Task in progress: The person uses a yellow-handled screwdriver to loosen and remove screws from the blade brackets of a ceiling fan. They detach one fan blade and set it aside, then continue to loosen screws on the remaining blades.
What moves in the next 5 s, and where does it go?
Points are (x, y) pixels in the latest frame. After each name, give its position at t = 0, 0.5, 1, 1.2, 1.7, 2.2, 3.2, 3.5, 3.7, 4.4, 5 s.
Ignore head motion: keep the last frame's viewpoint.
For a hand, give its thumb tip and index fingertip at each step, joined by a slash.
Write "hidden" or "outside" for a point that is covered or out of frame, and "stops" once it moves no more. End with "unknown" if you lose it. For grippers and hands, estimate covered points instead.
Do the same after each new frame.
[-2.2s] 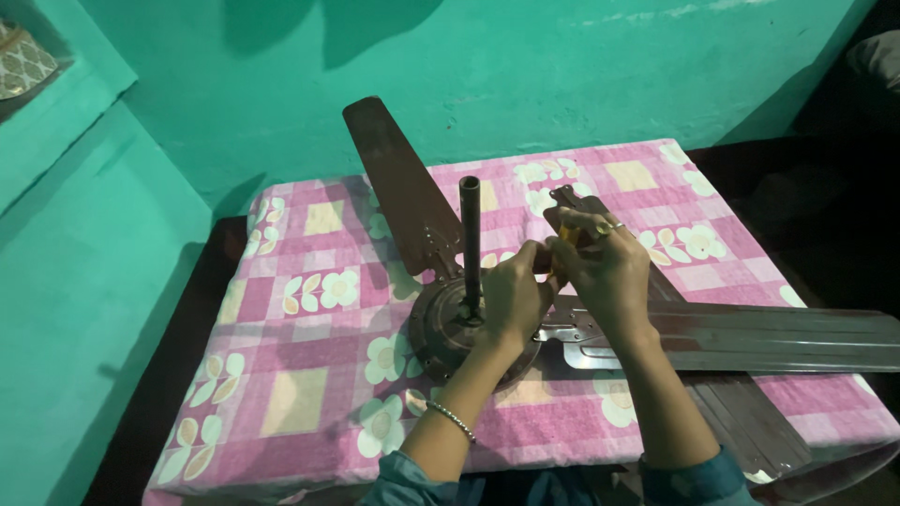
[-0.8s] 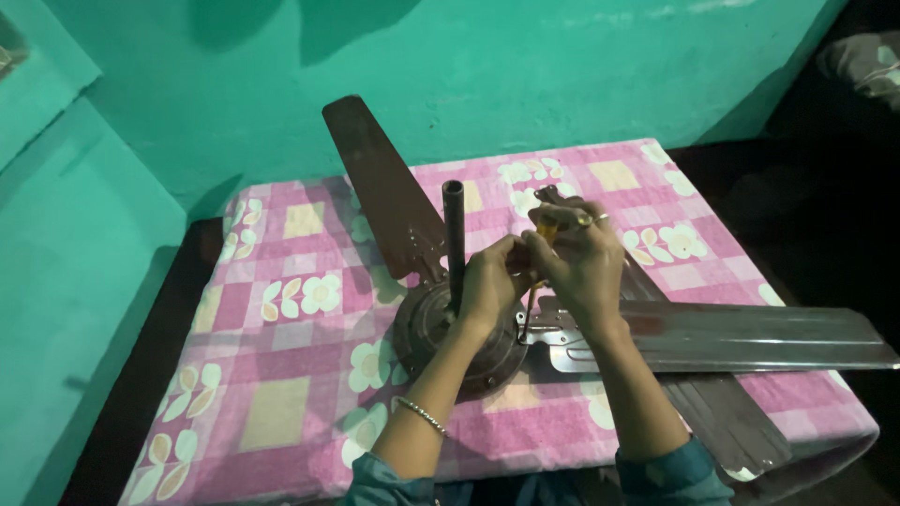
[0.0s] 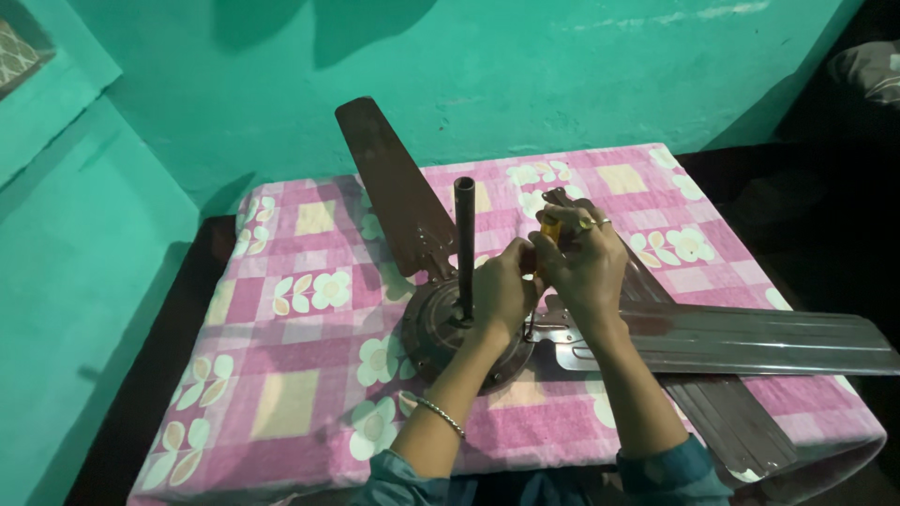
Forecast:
left hand: (547, 271)/(537, 255) (544, 272)/(537, 257) (542, 266)/(541, 258) (544, 265)/(543, 238) (536, 268)/(541, 238) (542, 269)/(539, 233) (544, 270)/(543, 239) (544, 267)/(538, 244) (545, 265)/(545, 236) (544, 262)/(540, 247) (539, 266)/(531, 245)
right hand: (539, 237)/(552, 210) (540, 235)/(556, 210) (536, 233)/(545, 208) (541, 234)/(556, 199) (540, 240)/(561, 199) (544, 238)/(556, 201) (542, 237)/(565, 196) (545, 237)/(562, 207) (552, 236)/(570, 198) (535, 240)/(555, 205) (529, 240)/(542, 200)

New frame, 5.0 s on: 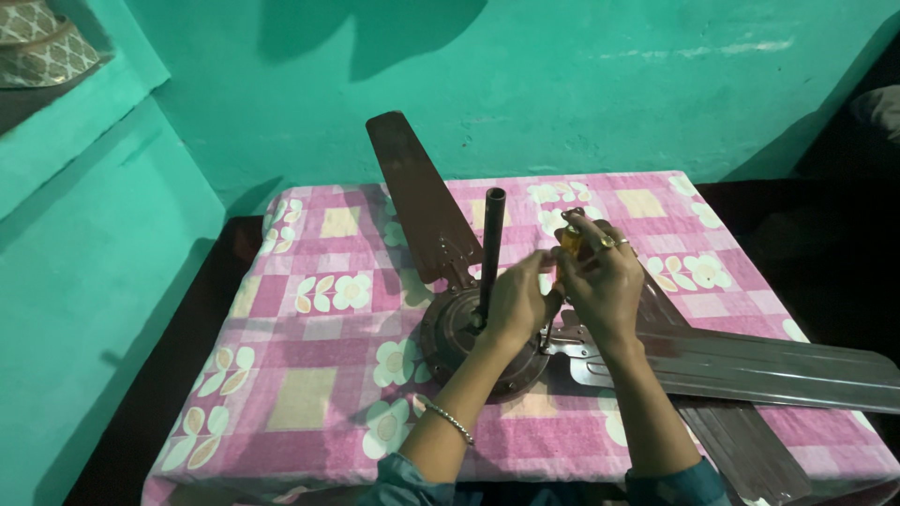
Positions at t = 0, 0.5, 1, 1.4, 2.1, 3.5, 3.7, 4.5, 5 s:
yellow-handled screwdriver: (562, 274) (567, 275) (567, 277) (548, 262) (545, 272) (564, 271) (568, 277) (581, 281) (542, 276)
brown fan blade: (735, 365) (735, 365) (735, 365) (735, 365) (735, 365) (781, 313) (744, 293) (679, 279) (657, 301)
left hand: (562, 276)/(555, 255) (568, 276)/(557, 253) (573, 283)/(558, 264) (560, 268)/(542, 250) (556, 282)/(538, 258) (570, 271)/(559, 259) (577, 279)/(567, 271) (582, 280)/(571, 267) (553, 288)/(530, 257)
right hand: (556, 250)/(572, 211) (564, 244)/(583, 215) (561, 252)/(573, 219) (550, 341)/(561, 339) (565, 297)/(572, 290) (684, 248)/(707, 259) (669, 240)/(681, 247) (598, 273)/(615, 264) (555, 270)/(545, 291)

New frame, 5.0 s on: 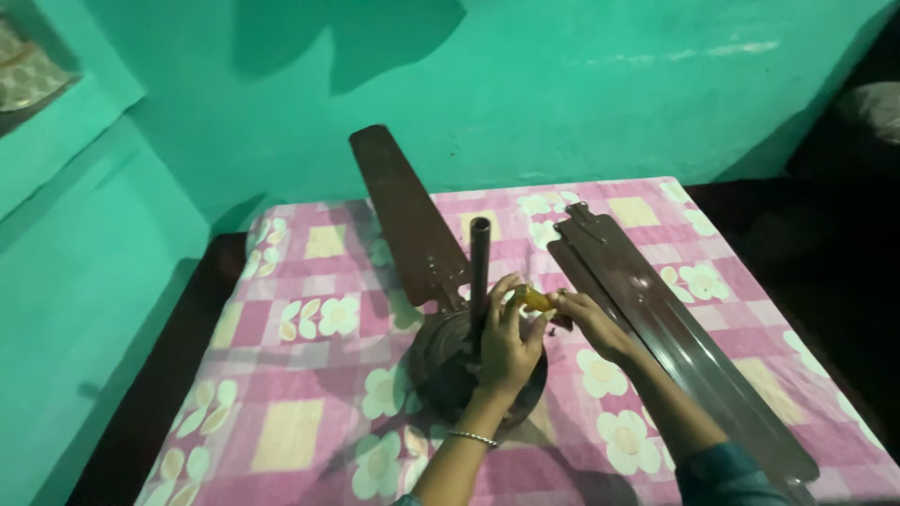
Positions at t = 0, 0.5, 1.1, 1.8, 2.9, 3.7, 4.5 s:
yellow-handled screwdriver: (539, 302) (513, 284) (516, 296) (521, 331) (544, 305) (595, 288) (569, 286)
left hand: (550, 318)/(526, 287) (496, 331)/(449, 309) (497, 344)/(483, 340) (484, 337)/(453, 298) (487, 323)/(466, 295) (509, 347)/(514, 324) (513, 353)/(515, 342)
right hand: (551, 294)/(541, 314) (508, 294)/(519, 293) (505, 314)/(525, 316) (531, 353)/(538, 350) (549, 317)/(565, 323) (588, 297)/(623, 240) (568, 292)/(591, 255)

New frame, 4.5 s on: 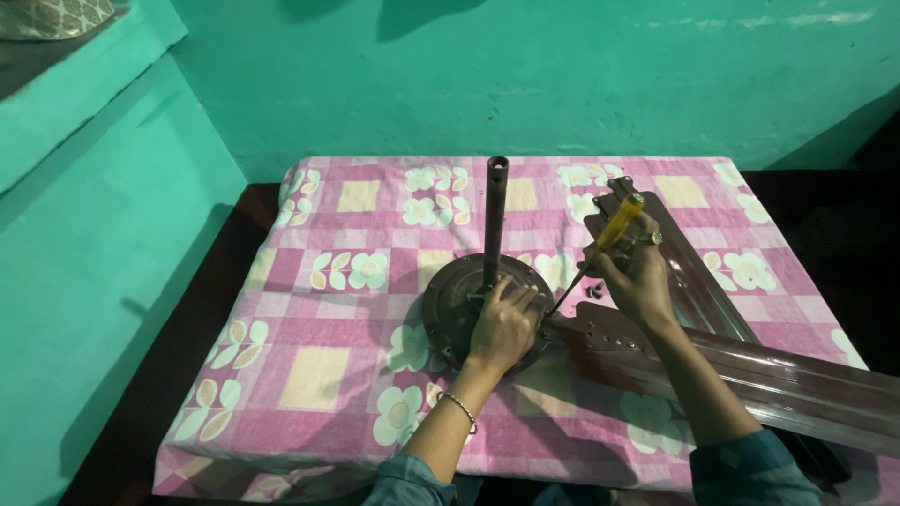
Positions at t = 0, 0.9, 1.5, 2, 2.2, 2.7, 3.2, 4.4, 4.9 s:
yellow-handled screwdriver: (602, 246) (564, 241) (567, 241) (576, 250) (578, 251) (577, 245) (578, 250) (576, 259) (580, 261)
left hand: (536, 311)/(539, 300) (539, 317)/(543, 298) (543, 327)/(543, 301) (542, 319)/(544, 293) (552, 285)/(538, 251) (588, 248)/(579, 235) (551, 279)/(533, 249) (506, 273)/(500, 285) (505, 273)/(500, 288)
right hand: (600, 253)/(629, 215) (563, 254)/(587, 181) (559, 232)/(575, 185) (572, 237)/(588, 198) (571, 238)/(592, 200) (577, 225)/(583, 198) (576, 220)/(597, 197) (586, 225)/(586, 218) (617, 191)/(600, 218)

